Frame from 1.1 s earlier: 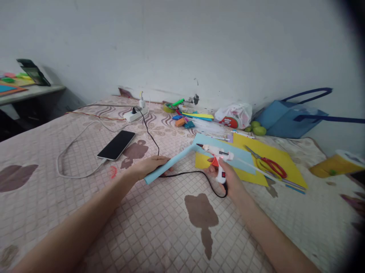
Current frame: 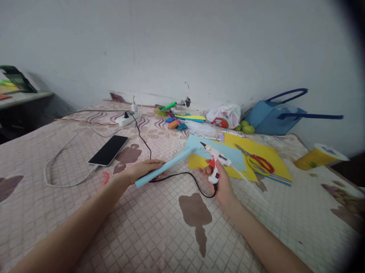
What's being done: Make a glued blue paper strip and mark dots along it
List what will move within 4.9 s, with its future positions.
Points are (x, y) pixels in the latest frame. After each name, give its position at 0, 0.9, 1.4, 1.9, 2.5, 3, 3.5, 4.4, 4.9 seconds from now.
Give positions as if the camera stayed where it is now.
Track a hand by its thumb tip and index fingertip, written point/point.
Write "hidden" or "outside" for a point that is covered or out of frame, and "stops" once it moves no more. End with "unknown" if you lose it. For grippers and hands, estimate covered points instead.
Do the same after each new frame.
rolled light blue paper strip: (166, 168) (167, 173) (165, 165) (164, 161) stops
white hot glue gun: (216, 157) (204, 147) (218, 150) (218, 153) (221, 154) (222, 154) (222, 154) (218, 154) (218, 154)
left hand: (165, 165)/(169, 166) (169, 173)/(172, 177) (164, 165)/(167, 167) (175, 164)/(176, 158) (198, 178)/(199, 177) (176, 137)/(174, 140) unknown
right hand: (217, 160)/(210, 163) (202, 148)/(199, 149) (216, 151)/(210, 155) (216, 154)/(210, 158) (219, 155)/(211, 159) (220, 154)/(213, 157) (220, 155)/(213, 158) (217, 157)/(209, 159) (215, 158)/(210, 161)

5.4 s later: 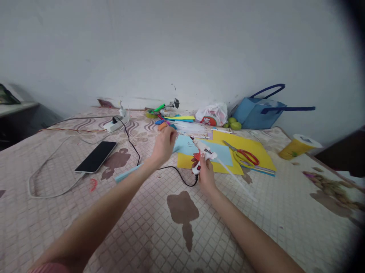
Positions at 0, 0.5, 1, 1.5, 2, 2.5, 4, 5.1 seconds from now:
rolled light blue paper strip: (148, 162) (148, 162) (148, 162) (148, 162) (148, 162) (153, 158) (151, 151) (136, 196)
white hot glue gun: (204, 151) (203, 152) (202, 152) (203, 151) (204, 151) (208, 150) (248, 127) (204, 154)
left hand: (175, 134)/(176, 137) (148, 131)/(148, 131) (153, 146)/(153, 143) (155, 135)/(155, 136) (149, 127)/(146, 126) (157, 159)/(154, 157) (157, 153)/(156, 153) (142, 194)/(144, 186)
right hand: (202, 155)/(196, 157) (202, 156)/(194, 158) (201, 155)/(194, 159) (203, 154)/(195, 158) (203, 154)/(195, 158) (208, 151)/(200, 154) (238, 129)/(227, 139) (201, 163)/(204, 169)

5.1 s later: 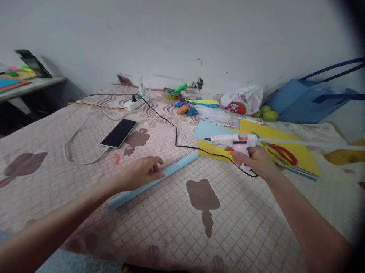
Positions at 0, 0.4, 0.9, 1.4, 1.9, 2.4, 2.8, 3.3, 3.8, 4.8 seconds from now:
rolled light blue paper strip: (160, 176) (160, 173) (159, 173) (156, 175) (156, 177) (143, 171) (125, 178) (152, 159) (142, 168) (156, 152)
white hot glue gun: (236, 143) (226, 150) (220, 146) (216, 145) (215, 149) (215, 148) (223, 140) (216, 136) (232, 121) (230, 133)
left hand: (164, 175)/(164, 167) (166, 179)/(169, 162) (158, 175)/(161, 164) (155, 173)/(156, 169) (158, 183)/(162, 171) (144, 172)/(150, 165) (125, 181)/(133, 169) (154, 157)/(152, 143) (144, 166)/(145, 157) (158, 146)/(161, 147)
right hand: (230, 153)/(232, 159) (222, 160)/(223, 164) (216, 156)/(231, 168) (213, 155)/(227, 167) (212, 160)/(228, 171) (212, 157)/(227, 170) (219, 149)/(231, 161) (210, 141)/(205, 144) (224, 123)/(224, 124) (224, 136)/(218, 139)

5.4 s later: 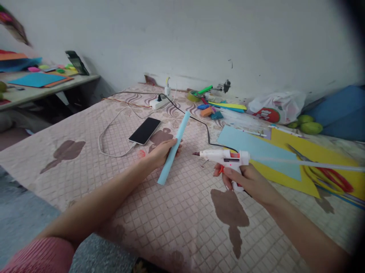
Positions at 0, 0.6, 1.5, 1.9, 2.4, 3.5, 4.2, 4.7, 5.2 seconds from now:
rolled light blue paper strip: (175, 146) (176, 154) (173, 159) (171, 160) (170, 160) (172, 161) (171, 158) stops
white hot glue gun: (228, 160) (229, 160) (225, 158) (218, 144) (217, 143) (227, 141) (224, 142) (220, 145) (212, 148)
left hand: (177, 140)/(182, 142) (182, 146)/(182, 151) (179, 150)/(182, 149) (178, 150)/(183, 143) (177, 150)/(180, 143) (180, 150)/(187, 146) (180, 150)/(184, 147) (183, 156)/(186, 145) (181, 155)/(186, 145)
right hand: (224, 168)/(220, 177) (225, 167)/(217, 174) (220, 163)/(216, 173) (214, 149)/(217, 161) (212, 148)/(215, 157) (223, 145)/(216, 149) (220, 146)/(215, 152) (216, 150)/(217, 162) (208, 154)/(211, 163)

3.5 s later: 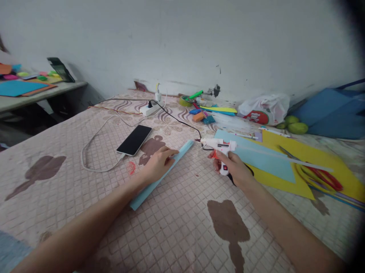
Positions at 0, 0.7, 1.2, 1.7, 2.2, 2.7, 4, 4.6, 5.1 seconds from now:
white hot glue gun: (221, 148) (218, 149) (214, 152) (206, 156) (207, 156) (204, 159) (204, 165) (201, 165) (199, 165)
left hand: (173, 160)/(180, 155) (173, 160)/(177, 156) (176, 166)/(179, 153) (174, 165)/(179, 154) (175, 169)/(179, 154) (173, 171)/(178, 154) (164, 174)/(168, 162) (166, 167)/(172, 160) (167, 169)/(173, 166)
right hand: (217, 152)/(210, 156) (214, 154)/(210, 160) (210, 157)/(212, 170) (202, 163)/(205, 172) (202, 163)/(209, 176) (200, 166)/(205, 176) (199, 174)/(205, 183) (196, 173)/(195, 171) (195, 173)/(193, 170)

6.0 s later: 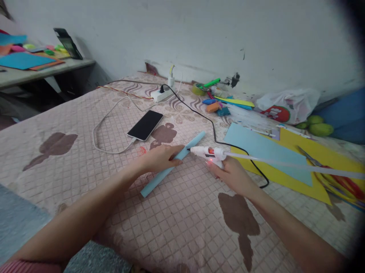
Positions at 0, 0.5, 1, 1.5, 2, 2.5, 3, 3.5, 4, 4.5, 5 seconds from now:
rolled light blue paper strip: (175, 162) (175, 162) (174, 161) (176, 162) (175, 158) (179, 153) (177, 156) (178, 153) stops
white hot glue gun: (212, 155) (207, 152) (204, 150) (221, 149) (230, 156) (237, 160) (223, 156) (211, 147) (204, 143) (197, 139) (218, 139)
left hand: (182, 161)/(185, 156) (180, 162)/(184, 155) (179, 161)/(182, 157) (183, 159)/(182, 152) (181, 155)/(182, 148) (190, 153)/(190, 146) (185, 154)/(189, 148) (184, 154)/(189, 149) (184, 155)/(187, 151) (183, 155)/(184, 154) (184, 155)/(187, 148)
right hand: (208, 162)/(203, 159) (204, 159)/(198, 156) (202, 157)/(198, 157) (216, 155)/(215, 166) (226, 162)/(220, 168) (232, 166)/(225, 175) (219, 165)/(219, 172) (209, 155)/(209, 158) (203, 152)/(207, 157) (196, 149)/(211, 152) (215, 146)/(215, 156)

